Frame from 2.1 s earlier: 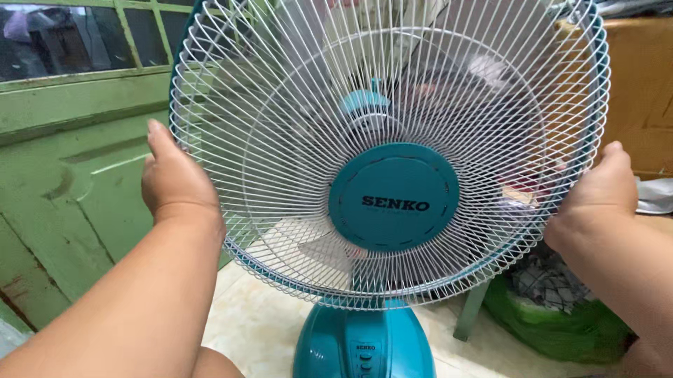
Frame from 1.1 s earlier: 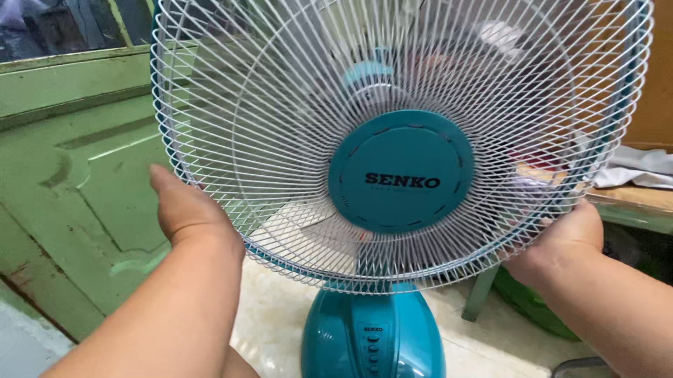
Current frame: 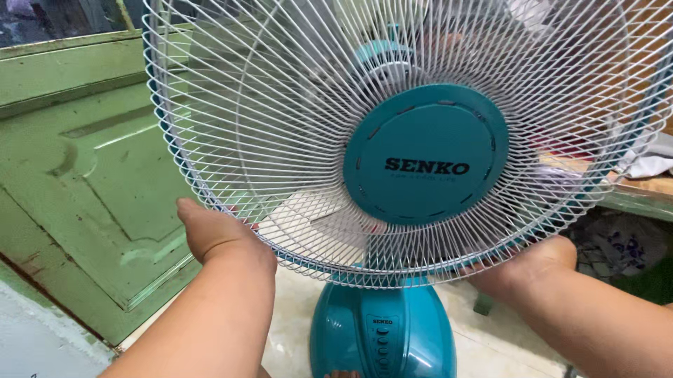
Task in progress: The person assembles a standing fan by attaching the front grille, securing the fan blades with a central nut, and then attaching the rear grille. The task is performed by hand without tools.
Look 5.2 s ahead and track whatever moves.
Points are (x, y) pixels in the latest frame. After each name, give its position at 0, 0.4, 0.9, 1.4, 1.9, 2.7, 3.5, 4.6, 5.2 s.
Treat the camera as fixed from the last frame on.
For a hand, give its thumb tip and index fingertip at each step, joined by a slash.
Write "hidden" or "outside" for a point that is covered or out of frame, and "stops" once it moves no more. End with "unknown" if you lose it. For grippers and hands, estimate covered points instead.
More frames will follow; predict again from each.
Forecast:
teal SENKO fan with white wire grille: (421, 142) (418, 130) (405, 135) (408, 139) (398, 143) (388, 144) (403, 143) (406, 134) (407, 131)
left hand: (180, 202)/(216, 199) (175, 203)/(208, 204) (218, 235)/(245, 226) (230, 246)/(256, 236) (250, 261)/(276, 242) (271, 279)/(277, 256) (154, 173)/(187, 169) outside/(182, 28) outside
right hand: (533, 216)/(487, 191) (516, 226)/(468, 199) (527, 219)/(476, 194) (538, 227)/(486, 208) (533, 239)/(478, 233) (531, 239)/(475, 229) (636, 163)/(591, 149) outside outside

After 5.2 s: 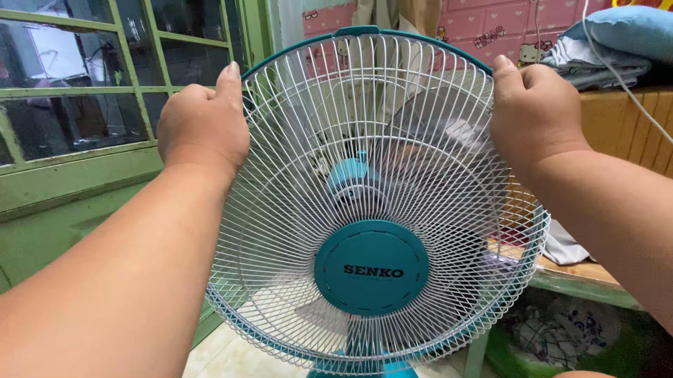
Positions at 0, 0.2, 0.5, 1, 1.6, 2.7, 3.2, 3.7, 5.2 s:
left hand: (232, 68)/(228, 112) (256, 55)/(246, 93) (289, 39)/(262, 73) (327, 34)/(300, 56) (344, 29)/(308, 48) (375, 27)/(349, 41) (377, 25)/(348, 41) (407, 30)/(372, 34) (450, 69)/(434, 57)
right hand: (500, 62)/(502, 95) (483, 53)/(490, 94) (448, 37)/(466, 87) (432, 35)/(444, 65) (415, 32)/(431, 53) (394, 40)/(419, 43) (397, 40)/(417, 43) (425, 54)/(456, 57) (476, 60)/(477, 88)

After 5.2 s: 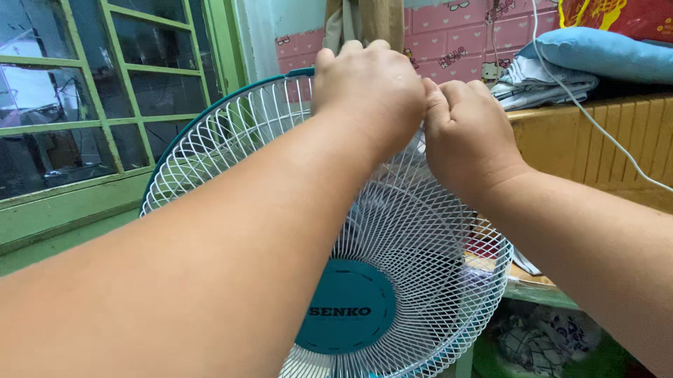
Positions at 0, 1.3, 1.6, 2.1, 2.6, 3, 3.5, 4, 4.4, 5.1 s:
teal SENKO fan with white wire grille: (340, 269) (353, 274) (363, 278) (361, 276) (360, 275) (356, 274) (356, 273) (345, 251) (341, 260) (351, 253)
left hand: (402, 94)/(388, 82) (417, 107)/(423, 94) (431, 118)/(433, 104) (485, 143)/(480, 139) (485, 138)/(485, 127) (495, 158)/(490, 151) (496, 149)/(494, 141) (509, 193)/(500, 170) (448, 319)/(458, 272) (178, 266)/(149, 269)
right hand: (424, 86)/(431, 110) (478, 106)/(471, 132) (488, 120)/(478, 149) (461, 155)/(477, 156) (470, 144)/(473, 158) (526, 193)/(498, 211) (527, 198)/(505, 219) (532, 239)/(509, 262) (533, 245)/(505, 238) (479, 284)/(448, 268)

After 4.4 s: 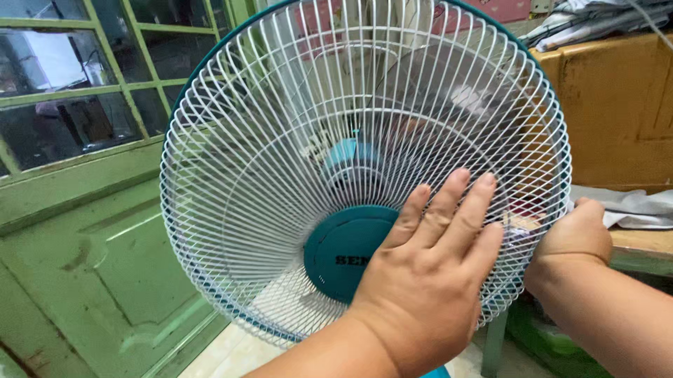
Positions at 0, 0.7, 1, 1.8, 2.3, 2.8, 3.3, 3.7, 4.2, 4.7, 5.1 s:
teal SENKO fan with white wire grille: (360, 218) (370, 214) (371, 213) (379, 210) (371, 215) (375, 218) (367, 218) (362, 214) (359, 218) (352, 218) (366, 220)
left hand: (478, 276)/(492, 224) (193, 221)/(168, 226) (155, 261)/(194, 254) (178, 288)/(207, 282) (219, 311)/(237, 296) (240, 331)/(260, 313) (251, 339)/(268, 315) (278, 340)/(293, 311) (304, 339)/(321, 316) (308, 342)/(332, 327) (233, 318)/(249, 300)
right hand: (581, 201)/(547, 195) (514, 244)/(479, 227) (515, 247)/(484, 232) (518, 249)/(486, 232) (514, 245)/(481, 231) (519, 244)/(484, 230) (511, 242)/(476, 230) (522, 244)/(484, 239) (517, 238)/(479, 236) (514, 237)/(475, 236) (534, 244)/(497, 232)

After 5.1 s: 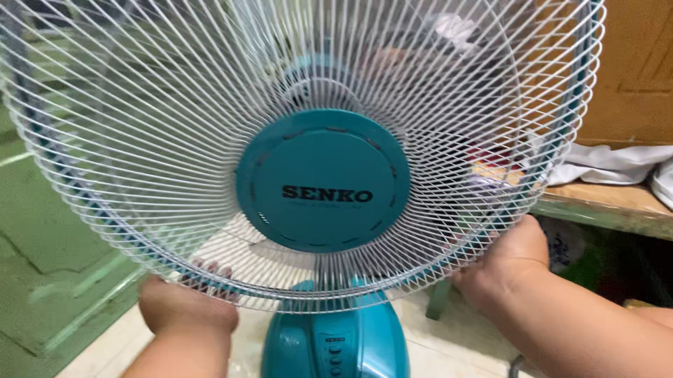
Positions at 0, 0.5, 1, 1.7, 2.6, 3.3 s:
teal SENKO fan with white wire grille: (322, 163) (329, 151) (324, 153) (325, 151) (319, 146) (313, 137)
left hand: (157, 271)/(179, 252) (50, 188)/(83, 185) outside/(46, 91) outside outside (261, 193)/(204, 106)
right hand: (502, 195)/(464, 181) (560, 165)/(525, 153) (609, 69)/(549, 89) outside/(552, 2) outside (523, 129)/(479, 143)

